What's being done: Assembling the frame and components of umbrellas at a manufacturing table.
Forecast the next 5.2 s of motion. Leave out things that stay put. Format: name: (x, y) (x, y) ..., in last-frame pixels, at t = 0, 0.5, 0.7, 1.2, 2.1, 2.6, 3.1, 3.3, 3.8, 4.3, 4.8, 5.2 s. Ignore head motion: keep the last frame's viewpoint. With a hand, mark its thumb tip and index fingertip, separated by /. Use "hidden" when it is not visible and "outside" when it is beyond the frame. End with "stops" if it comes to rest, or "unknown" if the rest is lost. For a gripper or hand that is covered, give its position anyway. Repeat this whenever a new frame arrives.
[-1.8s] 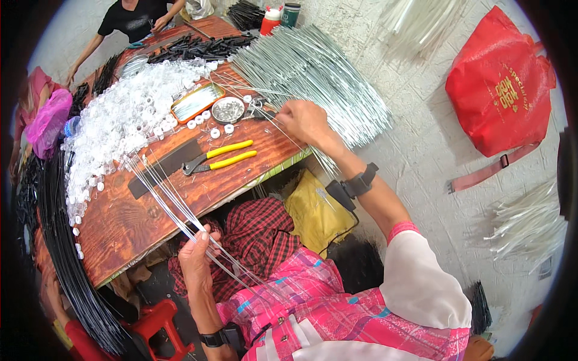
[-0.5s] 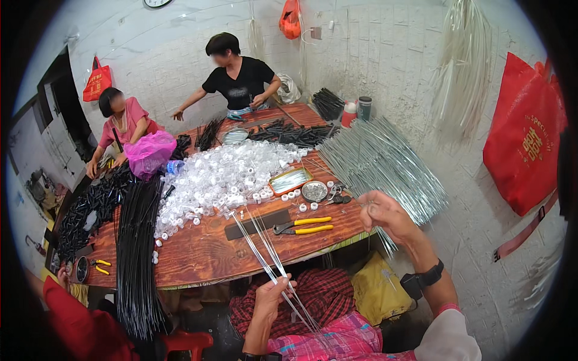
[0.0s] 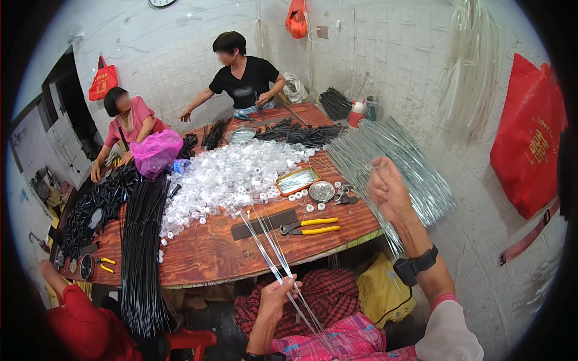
bundle of metal umbrella ribs: (281, 273) (281, 274) (279, 272) (278, 272) (279, 275) (287, 283) (280, 276) (280, 272) (289, 274) (289, 268) (290, 274) (295, 265)
single metal umbrella rib: (370, 176) (361, 186) (377, 173) (375, 180) (389, 238) (310, 279) (301, 286) hidden hidden hidden hidden hidden
left hand: (290, 279)/(295, 277) (289, 279)/(294, 277) (290, 279)/(295, 276) (290, 280)/(293, 277) (289, 283)/(292, 279) (290, 280)/(294, 275) (287, 277)/(290, 274) (285, 278)/(289, 275) (293, 277)/(297, 272) (294, 268)/(302, 265) (299, 273)/(310, 270) (295, 265)/(307, 266)
right hand: (385, 162)/(373, 167) (361, 195)/(357, 199) (366, 196)/(360, 200) (369, 193)/(361, 195) (411, 267)/(398, 275) (353, 314)/(342, 318) (331, 318)/(324, 321) (330, 318)/(329, 319) (309, 292)/(301, 299) (301, 280)/(293, 288) (297, 286)/(290, 293) (301, 277)/(293, 286)

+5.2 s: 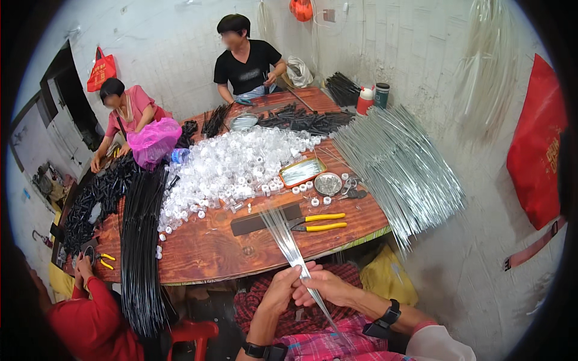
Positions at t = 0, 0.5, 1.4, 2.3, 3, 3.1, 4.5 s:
bundle of metal umbrella ribs: (299, 266) (299, 265) (293, 283) (264, 284) (260, 248) (263, 248) (276, 246)
left hand: (299, 267)/(311, 266) (287, 285)/(280, 261) (310, 287)/(307, 258) (291, 279)/(293, 249) (271, 234)/(280, 224) (272, 235)/(282, 225) (260, 268)/(280, 242)
right hand: (304, 280)/(296, 287) (312, 281)/(306, 290) (299, 285)/(289, 297) (276, 300)/(272, 308) (280, 283)/(275, 287) (280, 283)/(275, 287) (292, 280)/(286, 284)

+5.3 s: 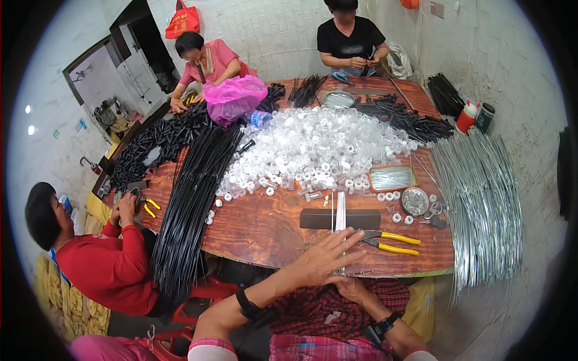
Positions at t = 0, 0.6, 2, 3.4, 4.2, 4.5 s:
bundle of metal umbrella ribs: (340, 236) (338, 240) (336, 251) (341, 244) stops
left hand: (343, 279)/(366, 250) (343, 276)/(365, 247) (342, 272)/(356, 249) (337, 268)/(347, 253) (334, 262)/(344, 250) (335, 262)/(345, 249)
right hand: (333, 282)/(330, 276) (311, 340)/(316, 332) (335, 280)/(340, 258) (326, 277)/(326, 262) (334, 274)/(335, 262) (336, 273)/(340, 265)

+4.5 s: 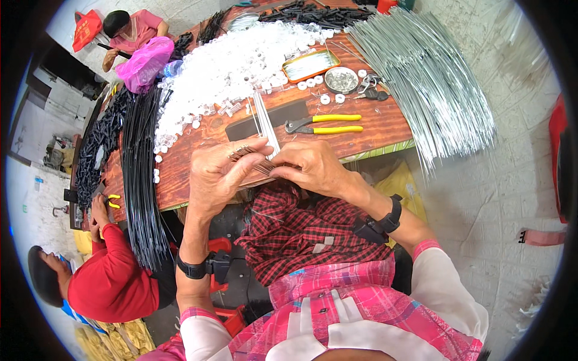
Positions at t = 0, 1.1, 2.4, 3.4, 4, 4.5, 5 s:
left hand: (256, 157)/(262, 139) (263, 154)/(268, 141) (262, 149)/(265, 137) (269, 154)/(272, 133) (263, 149)/(268, 137) (259, 151)/(262, 138) (266, 152)/(267, 140)
right hand: (276, 174)/(277, 165) (284, 174)/(287, 168) (269, 170)/(268, 156) (269, 162)/(272, 160) (271, 165)/(271, 159) (267, 167)/(264, 160) (311, 70)/(309, 68)

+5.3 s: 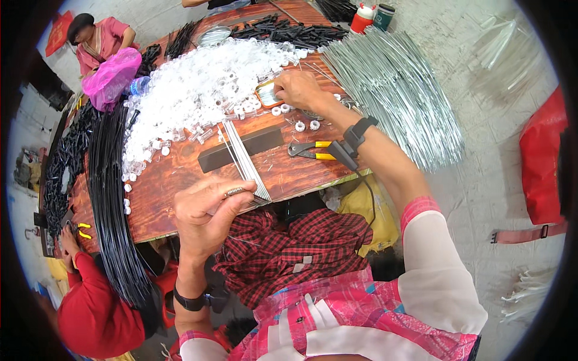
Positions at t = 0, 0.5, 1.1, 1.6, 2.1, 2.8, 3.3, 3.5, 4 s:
short thin wire pin: hidden hidden (259, 104) (255, 167) (255, 171) (254, 179) (254, 182) (253, 186) (253, 189)
left hand: (248, 195)/(250, 183) (249, 194)/(253, 183) (246, 184)/(249, 172) (249, 181)/(251, 171) (249, 185)/(252, 177) (248, 188)/(250, 180) (251, 190)/(252, 183) (251, 192)/(254, 184) (254, 192)/(262, 177)
right hand: (281, 93)/(281, 92) (275, 95)/(276, 94) (261, 98)/(257, 97) (267, 167)/(256, 162) (265, 172)/(257, 168) (266, 175)/(258, 171) (267, 178)/(260, 175) (268, 180)/(267, 175) (268, 188)/(272, 175)

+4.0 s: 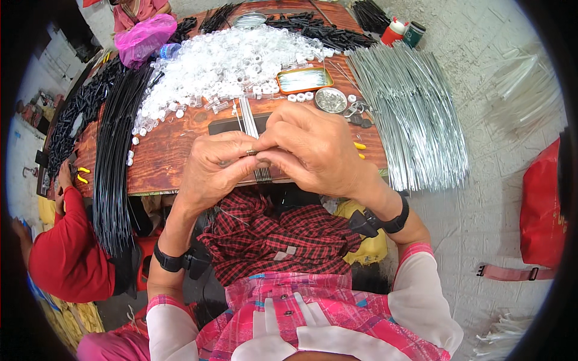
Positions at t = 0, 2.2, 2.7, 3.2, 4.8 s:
short thin wire pin: (252, 152) (273, 170) (275, 168) hidden (219, 192)
left hand: (253, 159)/(264, 147) (274, 186)/(284, 168) (277, 185)/(284, 178) (275, 185)/(282, 181) (256, 175)/(253, 138)

